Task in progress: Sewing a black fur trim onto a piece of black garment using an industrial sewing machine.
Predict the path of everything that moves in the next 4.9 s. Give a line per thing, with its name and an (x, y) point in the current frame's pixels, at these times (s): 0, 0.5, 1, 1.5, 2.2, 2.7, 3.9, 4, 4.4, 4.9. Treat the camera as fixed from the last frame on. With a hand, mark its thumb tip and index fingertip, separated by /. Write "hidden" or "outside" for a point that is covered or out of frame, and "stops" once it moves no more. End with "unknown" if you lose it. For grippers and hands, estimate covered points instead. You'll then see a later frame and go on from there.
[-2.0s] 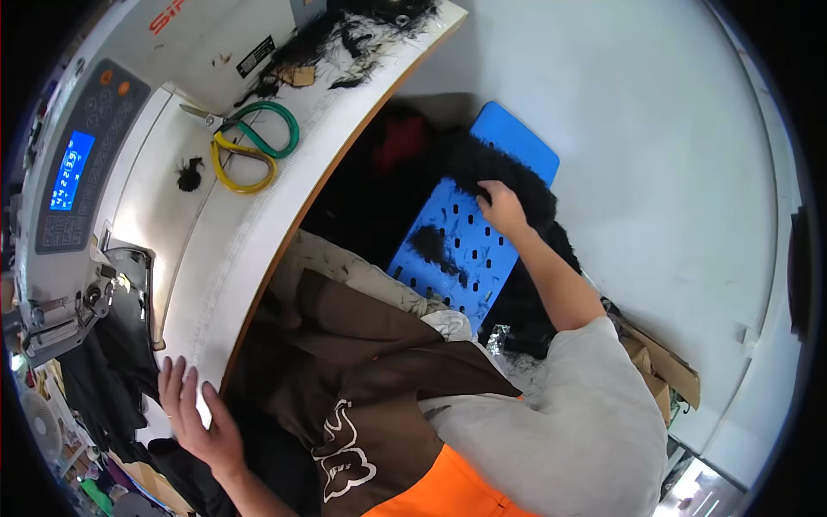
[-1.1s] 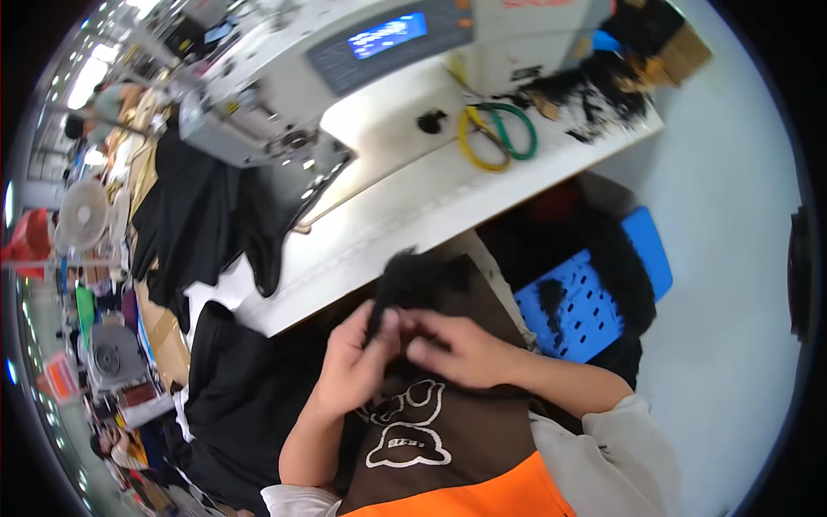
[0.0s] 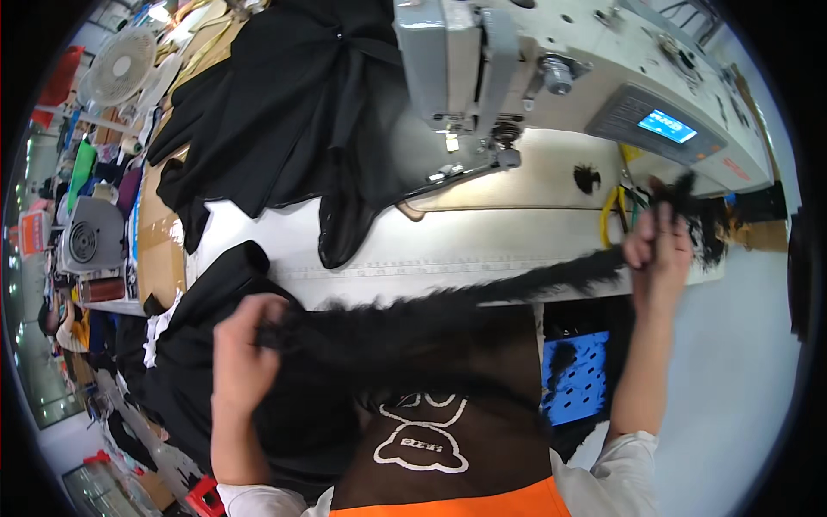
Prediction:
black fur trim strip: (433, 310) (422, 408) (440, 366) (519, 335) (549, 292) (550, 284) (548, 293) (547, 293) (549, 294) (548, 283)
black zippered garment: (295, 116) (295, 116) (295, 116) (297, 125) (304, 131) (306, 132) (306, 125) stops
left hand: (267, 329)/(277, 307) (75, 371)/(84, 366) (147, 284)/(138, 247) (448, 197)/(452, 175) (430, 189)/(443, 173) (440, 188)/(442, 177) (437, 199)/(453, 177) (433, 199)/(449, 176) (441, 207)/(451, 186) (442, 219)/(447, 178)
right hand: (662, 206)/(649, 181) (723, 234)/(719, 216) (576, 250)/(572, 228) (534, 225)/(516, 202) (494, 201)/(491, 183) (502, 192)/(491, 177) (496, 198)/(478, 180) (494, 206)/(476, 187) (497, 207)/(475, 188) (496, 192)/(473, 183)

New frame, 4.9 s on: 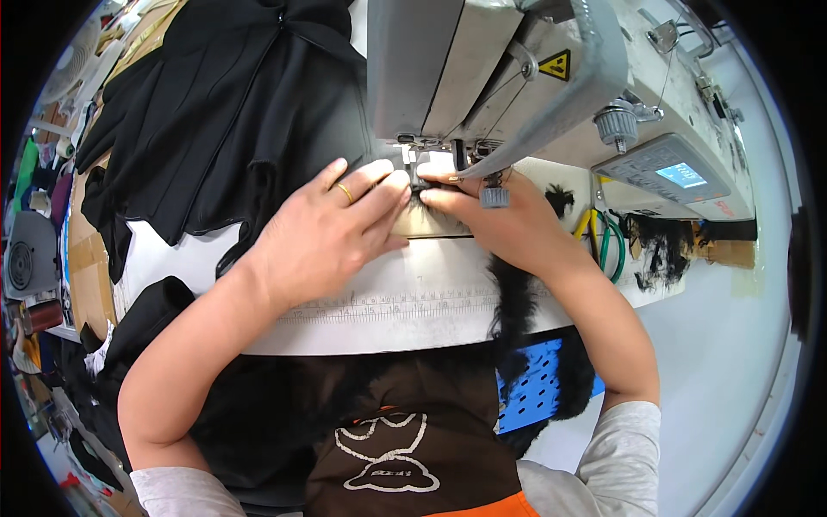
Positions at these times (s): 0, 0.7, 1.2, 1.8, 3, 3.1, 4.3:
black fur trim strip: (513, 317) (512, 316) (510, 312) (511, 314) (508, 317) (507, 319) (366, 324)
black zippered garment: (235, 119) (232, 117) (233, 115) (230, 119) (231, 115) (230, 114) (215, 113)
left hand: (391, 242)/(400, 195) (389, 223)/(389, 180) (385, 211)/(384, 175) (385, 209)/(384, 180) (383, 197)/(388, 175) (385, 208)/(392, 185) (397, 221)/(400, 206)
right hand: (455, 211)/(430, 200) (454, 206)/(437, 177) (446, 194)/(440, 186) (459, 184)/(429, 174) (456, 201)/(433, 176) (454, 209)/(429, 185) (362, 310)/(373, 285)

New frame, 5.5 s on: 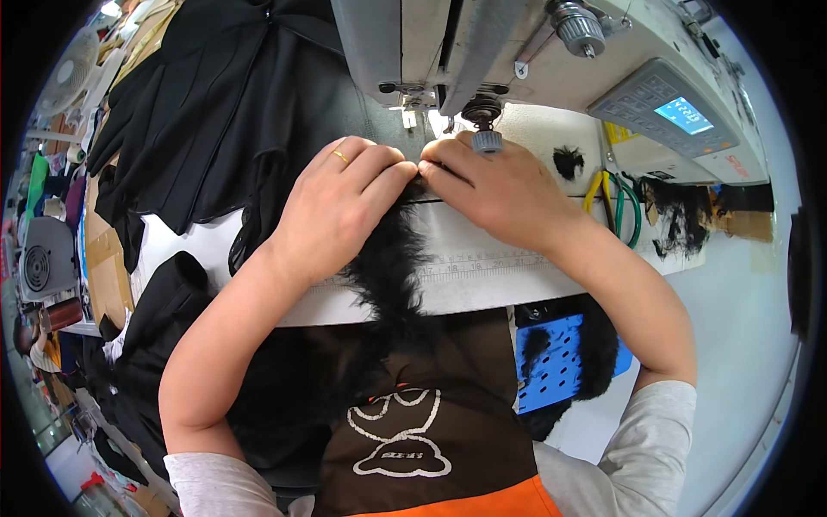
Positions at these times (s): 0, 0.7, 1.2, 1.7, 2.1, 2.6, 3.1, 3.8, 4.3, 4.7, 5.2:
black fur trim strip: (390, 291) (384, 276) (383, 271) (383, 273) (384, 272) (387, 268) (384, 274) (375, 272) (362, 270) stops
left hand: (392, 192)/(405, 169) (371, 181)/(394, 148) (362, 168)/(374, 154) (367, 163)/(372, 157) (370, 158)/(368, 158) (370, 147)/(389, 131) (364, 167)/(374, 144) (357, 167)/(356, 156) (356, 174)/(368, 156) (371, 166)/(391, 145) (364, 164)/(385, 145)
right hand: (451, 185)/(432, 166) (457, 172)/(439, 156) (454, 160)/(437, 140) (456, 160)/(449, 139) (457, 149)/(451, 129) (453, 145)/(448, 122) (462, 157)/(472, 144) (456, 151)/(467, 144) (453, 155)/(470, 147) (482, 141)/(489, 134) (486, 131)/(493, 126)

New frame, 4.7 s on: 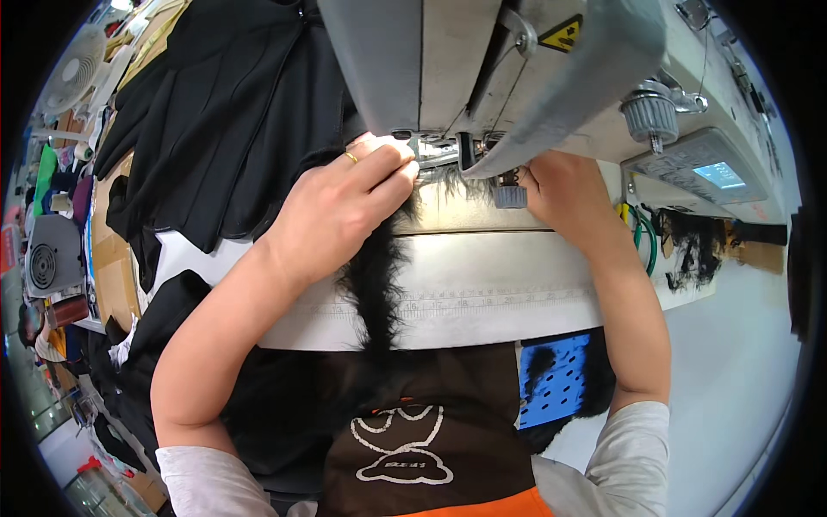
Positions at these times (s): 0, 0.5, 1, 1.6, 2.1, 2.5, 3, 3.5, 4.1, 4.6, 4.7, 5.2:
black fur trim strip: (376, 291) (375, 291) (377, 284) (382, 285) (371, 296) (363, 307) (357, 299) (364, 293) (370, 290) (370, 289) (371, 289) (377, 265)
black zippered garment: (235, 129) (242, 126) (245, 126) (246, 132) (240, 125) (234, 123) (230, 127) (250, 118) (255, 116) (250, 124) (247, 120) (244, 81)
left hand: (385, 191)/(407, 170) (378, 186)/(400, 168) (377, 180)/(397, 166) (379, 182)/(401, 163) (382, 199)/(386, 181) (376, 201)/(384, 179) (379, 193)/(388, 175) (388, 187)/(388, 182) (388, 181)/(388, 175) (384, 181)/(394, 163) (391, 190)/(407, 161) (257, 164)/(234, 119)
right hand: (502, 167)/(510, 159) (507, 156)/(514, 150) (514, 166)/(524, 161) (519, 165)/(526, 157) (501, 186)/(493, 174) (480, 190)/(482, 175) (495, 168)/(500, 156) (504, 163)/(514, 151) (507, 159)/(520, 146) (501, 169)/(506, 161) (487, 176)/(491, 162) (489, 184)/(493, 177)

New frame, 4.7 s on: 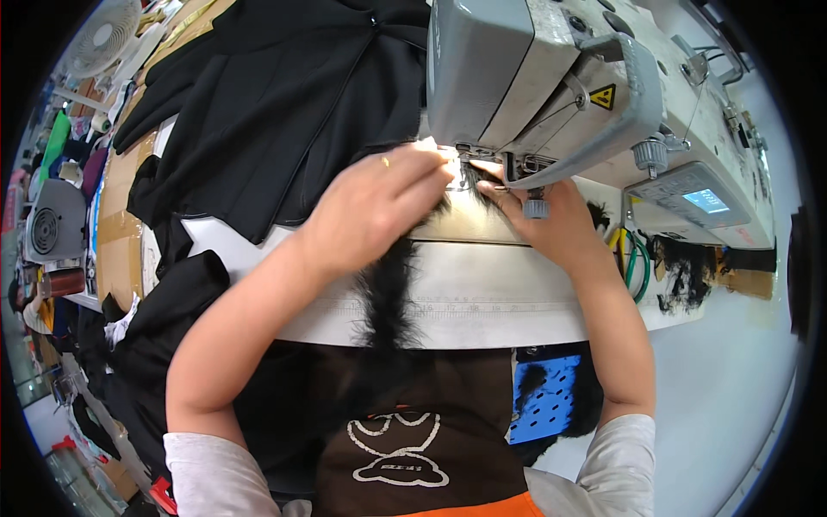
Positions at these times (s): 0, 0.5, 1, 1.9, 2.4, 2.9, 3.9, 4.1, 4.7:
black fur trim strip: (388, 291) (395, 269) (404, 294) (345, 252) (272, 217) (272, 217) (268, 220) stops
black zippered garment: (287, 116) (290, 79) (283, 98) (276, 98) (283, 95) (282, 106) (279, 104) (280, 103) (289, 109)
left hand: (419, 200)/(437, 174) (287, 161)/(269, 114) (416, 204)/(422, 181) (252, 289)/(262, 200) (408, 217)/(422, 194) (404, 216)/(430, 189) (413, 190)/(430, 177) (412, 192)/(424, 183) (411, 194)/(423, 185)
right hand: (500, 196)/(505, 184) (502, 204)/(507, 197) (489, 194)/(500, 182) (490, 191)/(497, 176) (489, 202)/(491, 186) (488, 196)/(475, 190) (510, 189)/(510, 175) (512, 191)/(509, 175) (514, 190)/(520, 186)

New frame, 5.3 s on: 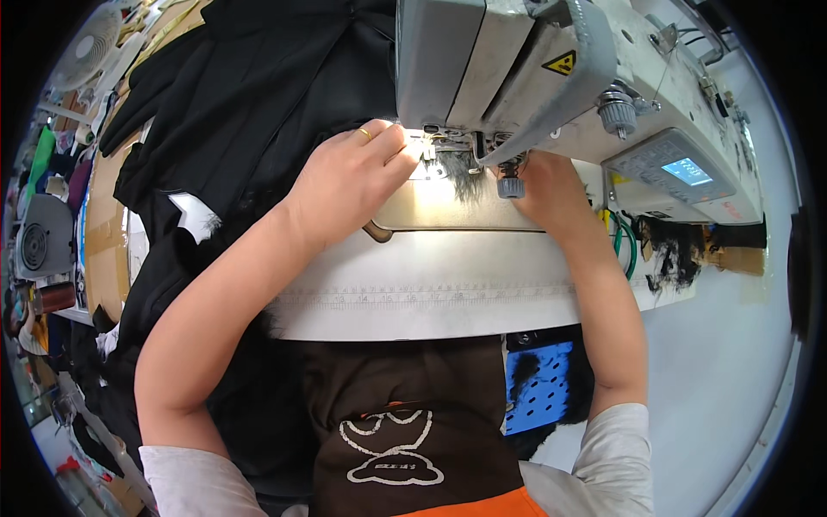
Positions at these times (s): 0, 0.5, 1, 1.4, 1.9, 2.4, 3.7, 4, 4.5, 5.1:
black fur trim strip: (243, 222) (246, 221) (252, 221) (250, 224) (250, 227) (260, 217) (418, 205) (430, 207) stops
black zippered garment: (265, 110) (262, 102) (255, 106) (257, 106) (261, 105) (262, 106) (252, 102) (251, 98) (250, 104) (257, 109)
left hand: (387, 177)/(397, 164) (377, 189)/(399, 168) (380, 189)/(400, 169) (381, 182)/(396, 171) (383, 180)/(395, 173) (383, 174)/(395, 166) (389, 205)/(370, 178) (398, 184)/(363, 176) (380, 202)/(393, 179) (375, 214)/(401, 180)
right hand: (494, 166)/(500, 164) (486, 194)/(471, 177) (506, 184)/(490, 169) (510, 177)/(496, 164) (503, 170)/(497, 161) (507, 179)/(495, 167) (488, 194)/(478, 179) (486, 198)/(452, 173) (489, 194)/(483, 187) (501, 197)/(487, 188)

